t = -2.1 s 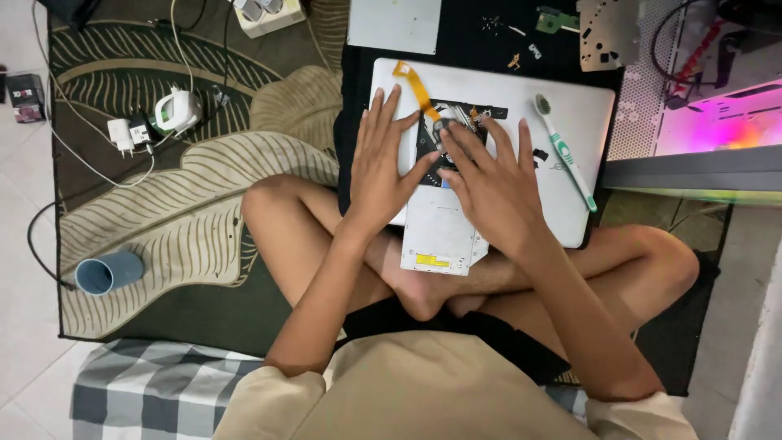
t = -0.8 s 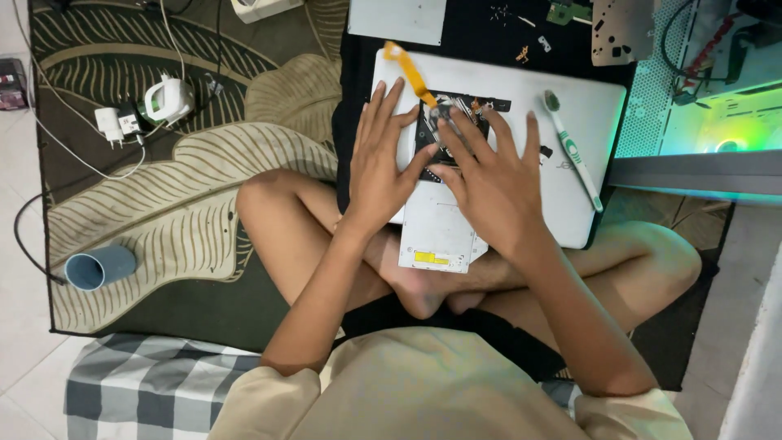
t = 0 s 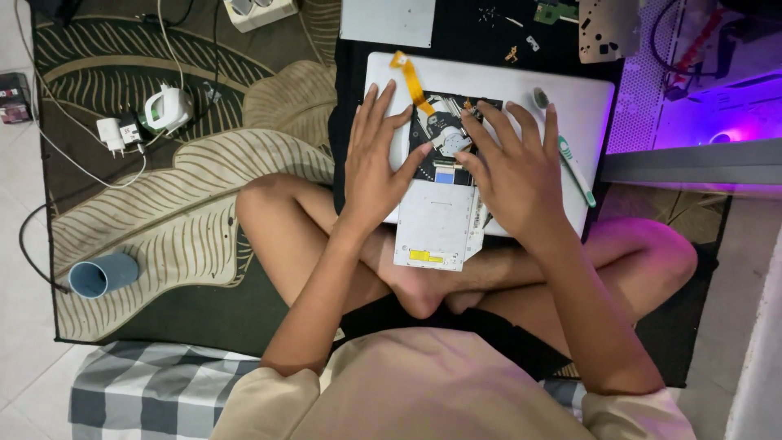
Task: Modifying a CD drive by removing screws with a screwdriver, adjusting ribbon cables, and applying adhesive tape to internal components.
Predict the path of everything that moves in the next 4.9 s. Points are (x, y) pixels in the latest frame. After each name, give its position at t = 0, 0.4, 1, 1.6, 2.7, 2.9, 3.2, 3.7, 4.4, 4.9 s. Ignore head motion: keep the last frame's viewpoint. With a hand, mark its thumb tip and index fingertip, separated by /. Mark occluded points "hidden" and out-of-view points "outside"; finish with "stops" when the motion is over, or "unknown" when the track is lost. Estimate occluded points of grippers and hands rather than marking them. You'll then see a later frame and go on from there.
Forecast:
orange ribbon cable with laser pickup: (413, 83) (413, 84) (402, 66) (415, 79) (426, 108) (408, 82) (416, 92) (405, 78) (427, 114) (408, 80)
left hand: (430, 145)/(414, 113) (440, 123)/(409, 101) (433, 98)/(384, 54) (447, 115)/(393, 22) (447, 131)/(437, 35) (434, 111)/(406, 7) (438, 118)/(417, 8) (434, 102)/(398, 3) (444, 131)/(447, 27) (430, 105)/outside
right hand: (460, 153)/(466, 116) (458, 156)/(465, 116) (471, 150)/(467, 118) stops

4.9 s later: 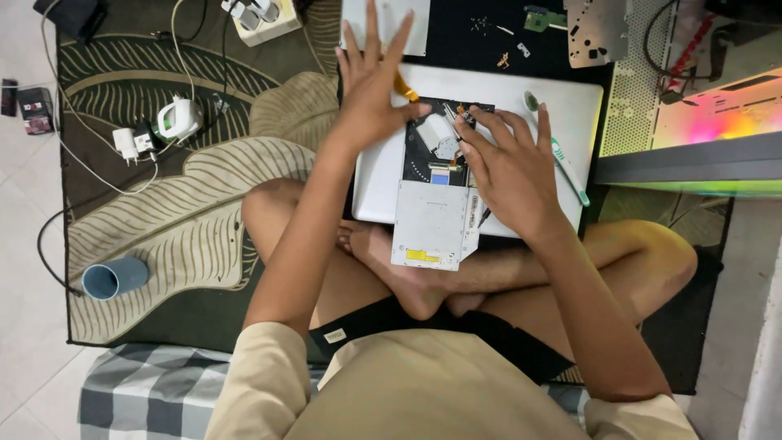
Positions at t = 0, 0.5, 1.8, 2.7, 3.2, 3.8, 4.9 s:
black and white screwdriver: hidden hidden hidden (516, 153) (516, 153) (544, 174) (516, 186)
orange ribbon cable with laser pickup: (403, 87) (411, 97) (401, 68) stops
left hand: (425, 110)/(409, 11) (430, 122)/(425, 24) (400, 106)/(371, 75) (426, 133)/(405, 106) (417, 123)/(403, 105) (414, 116)/(407, 112) (396, 120)/(396, 112)
right hand: (465, 148)/(458, 122) (466, 147)/(458, 125) (463, 148)/(458, 121) (453, 180)/(448, 151) (542, 196)/(544, 178) (515, 171)/(526, 189) (532, 173)/(527, 196)

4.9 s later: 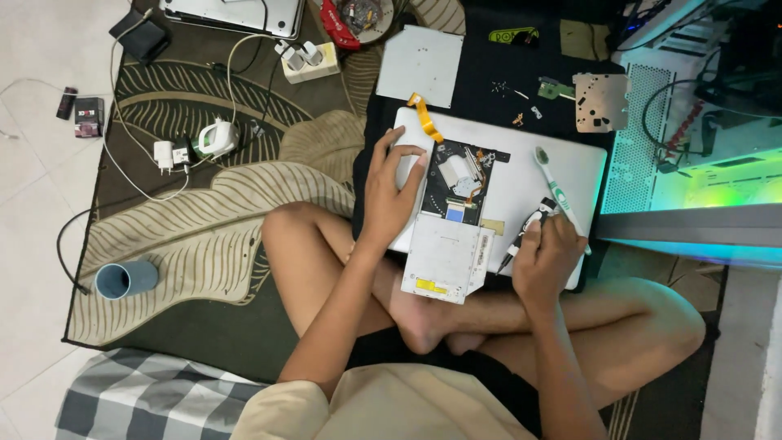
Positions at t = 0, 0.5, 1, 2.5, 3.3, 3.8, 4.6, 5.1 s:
black and white screwdriver: (529, 227) (526, 211) (562, 201) (600, 214) (684, 316) (648, 312) (599, 294) (614, 298)
left hand: (423, 161)/(423, 154) (408, 70)/(409, 71) (483, 94)/(490, 86) (477, 133)/(483, 136) (485, 273)/(494, 283) (483, 273)/(491, 281) (482, 272)/(491, 282) (487, 269)/(492, 277)
right hand: (539, 222)/(533, 243) (534, 222)/(535, 242) (530, 225)/(535, 224) (555, 226)/(540, 235) (562, 288)/(664, 296) (561, 299)/(655, 316) (542, 289)/(594, 289) (519, 273)/(624, 291)

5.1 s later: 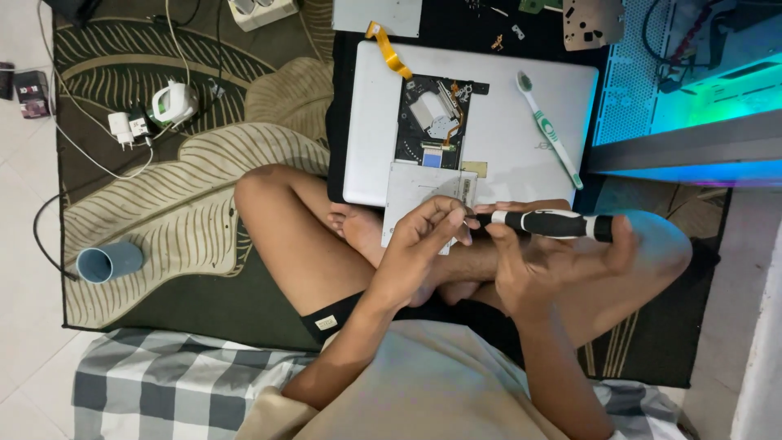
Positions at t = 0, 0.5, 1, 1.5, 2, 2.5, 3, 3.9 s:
black and white screwdriver: (547, 224) (535, 108) (490, 61) (487, 66) (480, 66) (472, 84) stops
left hand: (460, 213)/(467, 222) (422, 117)/(406, 82) (445, 108)/(417, 45) (446, 110)/(416, 48) (445, 108)/(414, 46) (450, 113)/(421, 38) (450, 117)/(421, 46) (449, 118)/(423, 47)
right hand: (497, 214)/(608, 222) (506, 110)/(586, 94) (472, 74)/(515, 35) (468, 79)/(509, 41) (465, 86)/(505, 38) (452, 95)/(491, 59) (457, 97)/(479, 66) (450, 94)/(477, 58)

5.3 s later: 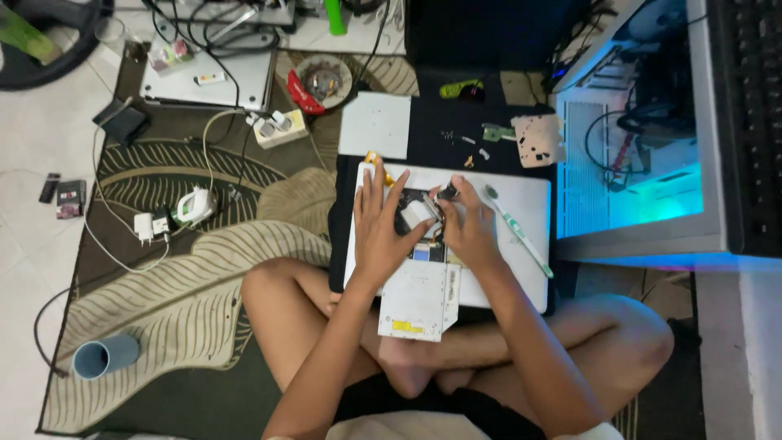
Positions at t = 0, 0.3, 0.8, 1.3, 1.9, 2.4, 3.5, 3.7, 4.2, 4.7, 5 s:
black and white screwdriver: (447, 193) (446, 194) (491, 180) (483, 144) (480, 218) (485, 215) (481, 215) (481, 215) (483, 215) (479, 215) (484, 203)
left hand: (432, 224)/(408, 171) (432, 224)/(408, 172) (431, 216)/(406, 173) (427, 215)/(404, 174) (434, 225)/(427, 210) (429, 222)/(426, 214) (436, 230)/(427, 223) (436, 231)/(427, 224) (435, 231)/(426, 223) (436, 232)/(427, 224) (434, 221)/(420, 189)
right hand: (441, 204)/(456, 177) (446, 202)/(456, 176) (471, 173)/(484, 168) (463, 148)/(474, 144) (468, 225)/(505, 201) (476, 224)/(524, 197) (466, 221)/(517, 196) (468, 221)/(518, 195) (469, 221)/(518, 197) (465, 221)/(513, 194) (470, 207)/(526, 181)

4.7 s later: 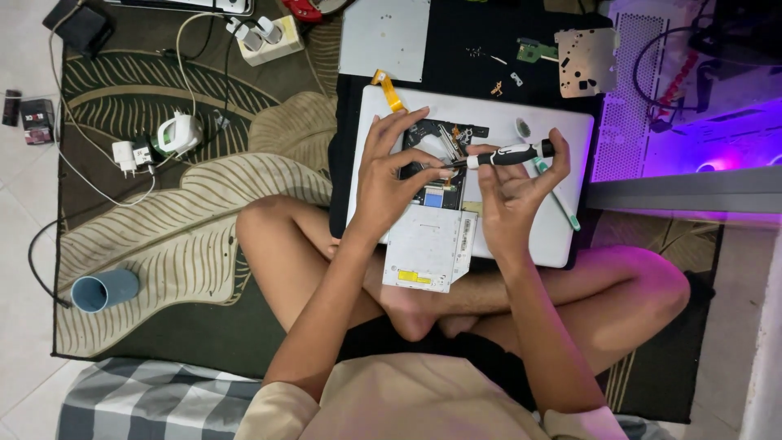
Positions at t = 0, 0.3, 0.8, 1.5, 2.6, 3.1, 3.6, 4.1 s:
black and white screwdriver: (507, 155) (517, 141) (501, 132) (484, 139) (483, 133) stops
left hand: (452, 174)/(442, 164) (450, 161)/(437, 121) stops
right hand: (488, 163)/(554, 130) (498, 146)/(578, 115) (485, 143)/(534, 110) (463, 146)/(502, 127) (476, 143)/(504, 119) (464, 147)/(496, 105) (465, 146)/(500, 112) (458, 145)/(503, 113)

